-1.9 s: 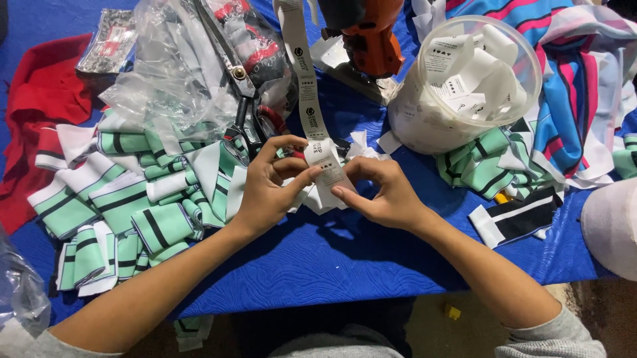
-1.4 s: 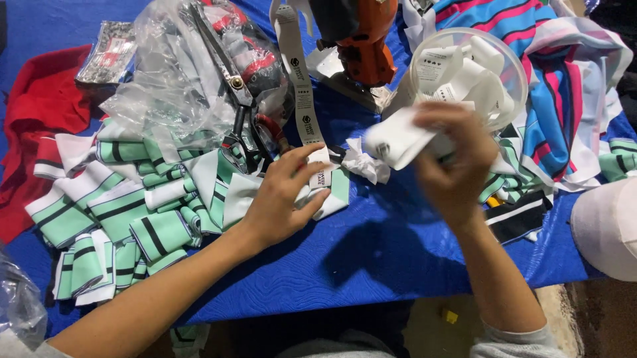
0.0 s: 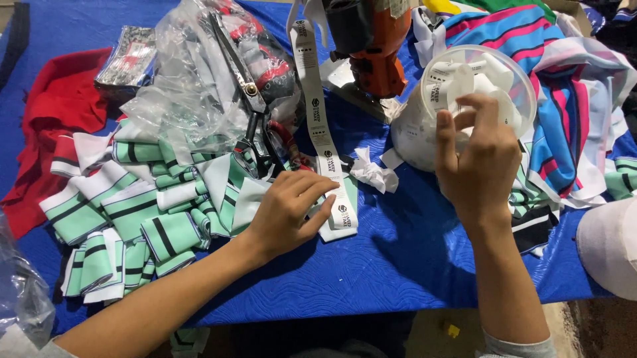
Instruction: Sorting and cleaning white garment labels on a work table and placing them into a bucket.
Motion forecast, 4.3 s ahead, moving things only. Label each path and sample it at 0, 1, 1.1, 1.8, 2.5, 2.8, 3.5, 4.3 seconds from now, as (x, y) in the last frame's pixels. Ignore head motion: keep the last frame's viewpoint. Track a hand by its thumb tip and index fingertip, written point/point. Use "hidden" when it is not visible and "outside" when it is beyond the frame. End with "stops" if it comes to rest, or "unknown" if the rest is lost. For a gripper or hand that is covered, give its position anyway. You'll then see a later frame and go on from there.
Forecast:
thread snips wrapped in white cloth: (370, 172) (370, 172) (367, 169) (360, 183) (365, 185) (363, 191) (376, 181) (354, 185)
cut white label piece: (456, 87) (462, 100) stops
mint green and white fabric piece: (344, 207) (344, 207) (344, 207) (344, 207) (322, 182) (339, 171) (324, 168) (324, 168)
left hand: (334, 200)/(337, 187) (328, 196)/(324, 188) (327, 194)/(324, 183) (343, 223)/(336, 204) (328, 193)/(325, 168) (321, 182)/(308, 144) (339, 228)/(349, 208) (327, 189)/(332, 171)
right hand: (446, 113)/(460, 104) (389, 159)/(398, 148) (365, 181)/(366, 148) (346, 192)/(352, 182) (343, 197)/(351, 192) (337, 204)/(345, 199) (372, 160)/(361, 189) (356, 189)/(340, 182)

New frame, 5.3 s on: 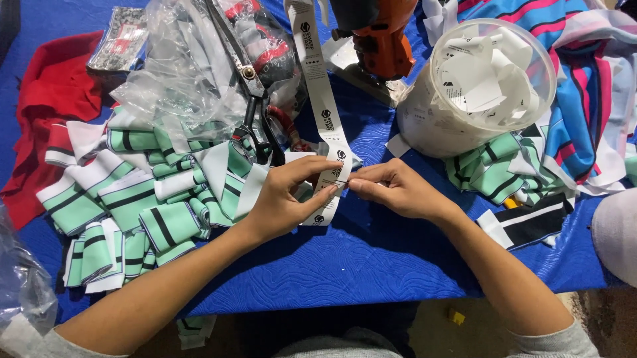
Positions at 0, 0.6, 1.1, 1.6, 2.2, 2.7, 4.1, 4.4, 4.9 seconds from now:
right hand: (348, 184)/(336, 194) (347, 185)/(339, 199) (346, 186)/(334, 193) (348, 184)/(334, 186) (349, 183)/(334, 184) (348, 183)/(334, 184) (345, 185)/(334, 190) (344, 184)/(332, 189) (340, 184)/(346, 206)

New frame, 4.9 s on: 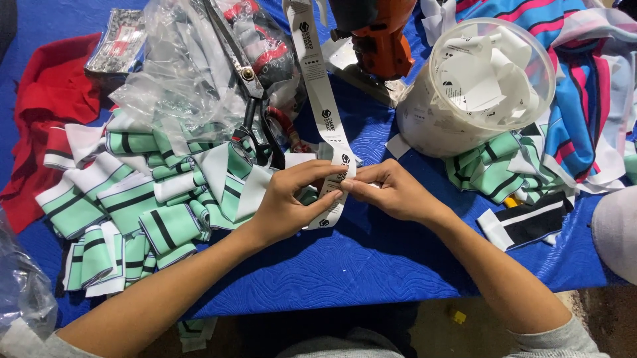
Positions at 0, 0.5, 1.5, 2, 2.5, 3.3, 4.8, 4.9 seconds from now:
long white printed label strip: (326, 117) (326, 118) (317, 93) (325, 103) (325, 110) (325, 116) (324, 116) (319, 117)
thread snips wrapped in white cloth: (358, 183) (358, 183) (374, 153) stops
cut white label piece: hidden hidden (326, 189) (437, 95) (458, 88) (457, 88) (461, 82) (461, 82)
left hand: (341, 191)/(349, 165) (342, 192)/(348, 165) (330, 179)/(320, 142) (348, 199)/(350, 163) (342, 208)/(349, 179) (342, 210)/(342, 192) (316, 161)/(304, 129) (316, 163)/(303, 129)
right hand: (340, 185)/(347, 206) (339, 182)/(357, 209) (340, 185)/(350, 183) (449, 106)/(452, 104) (436, 111)/(453, 124) (448, 109)/(461, 94) (339, 199)/(327, 167) (335, 208)/(322, 173)

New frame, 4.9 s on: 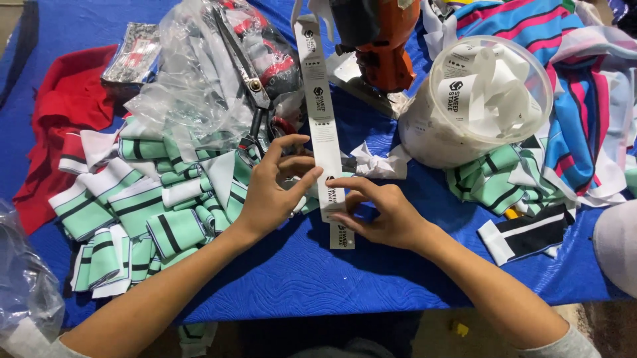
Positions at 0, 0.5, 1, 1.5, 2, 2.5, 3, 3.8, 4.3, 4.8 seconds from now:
long white printed label strip: (323, 127) (321, 137) (330, 143) (316, 137) (316, 134) (312, 132) (316, 132) (328, 124) stops
thread snips wrapped in white cloth: (376, 163) (376, 163) (376, 163) (366, 163) (373, 164) (367, 180) (386, 171) (355, 190) stops
mint green and white fabric piece: (307, 195) (307, 195) (307, 195) (307, 195) (346, 182) (346, 182) (346, 163) stops
left hand: (320, 171)/(308, 139) (321, 177)/(314, 147) (333, 197)/(320, 157) (319, 179)/(321, 157) (320, 190)/(329, 169) (317, 183)/(326, 157) (319, 176)/(315, 152) (334, 195)/(340, 165) (336, 202)/(345, 174) (338, 202)/(346, 174)
right hand: (337, 215)/(325, 181) (349, 240)/(357, 231) (337, 200)/(350, 209) (367, 180)/(361, 144) (378, 162)/(362, 159) (372, 171)/(354, 178) (386, 161)/(367, 176) (356, 186)/(344, 203) (349, 192)/(342, 210) (350, 191)/(338, 205)

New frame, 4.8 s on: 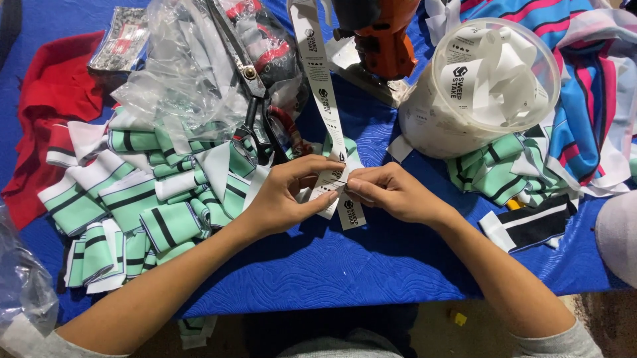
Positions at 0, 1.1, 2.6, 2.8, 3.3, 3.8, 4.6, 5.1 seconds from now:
right hand: (348, 183)/(336, 197) (348, 184)/(332, 186) (346, 181)/(337, 199) (343, 180)/(346, 207) (343, 180)/(348, 207) (343, 180)/(342, 204) (341, 181)/(348, 208) (340, 180)/(348, 208)

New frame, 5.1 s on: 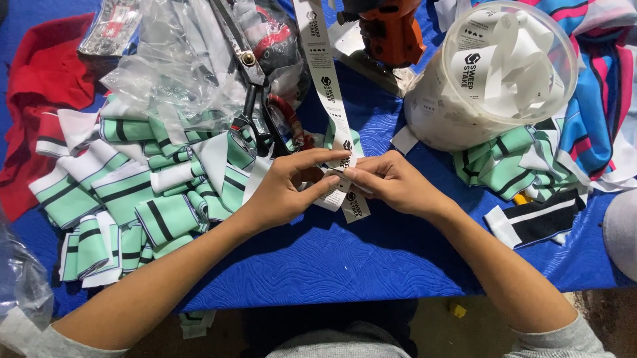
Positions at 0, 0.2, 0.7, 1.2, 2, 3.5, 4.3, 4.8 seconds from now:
long white printed label strip: (331, 103) (332, 103) (325, 96) (320, 79) (322, 78) (325, 71) (313, 78) (314, 78)
thread snips wrapped in white cloth: (345, 173) (346, 173) (353, 166) (366, 145) (381, 147) stops
cut white label piece: hidden hidden (338, 188) (332, 183) (342, 170) (463, 83) (485, 76) (492, 78)
left hand: (337, 181)/(349, 152) (336, 182)/(348, 153) (327, 166)/(330, 132) (327, 166)/(323, 123) (334, 183)/(320, 119) (356, 192)/(363, 146) (347, 194)/(344, 193) (339, 188)/(347, 181)
right hand: (343, 173)/(350, 201) (342, 174)/(345, 200) (353, 160)/(354, 190) (357, 147)/(359, 124) (350, 174)/(376, 124) (487, 104)/(472, 89) (463, 102)/(475, 93) (423, 150)/(416, 145)

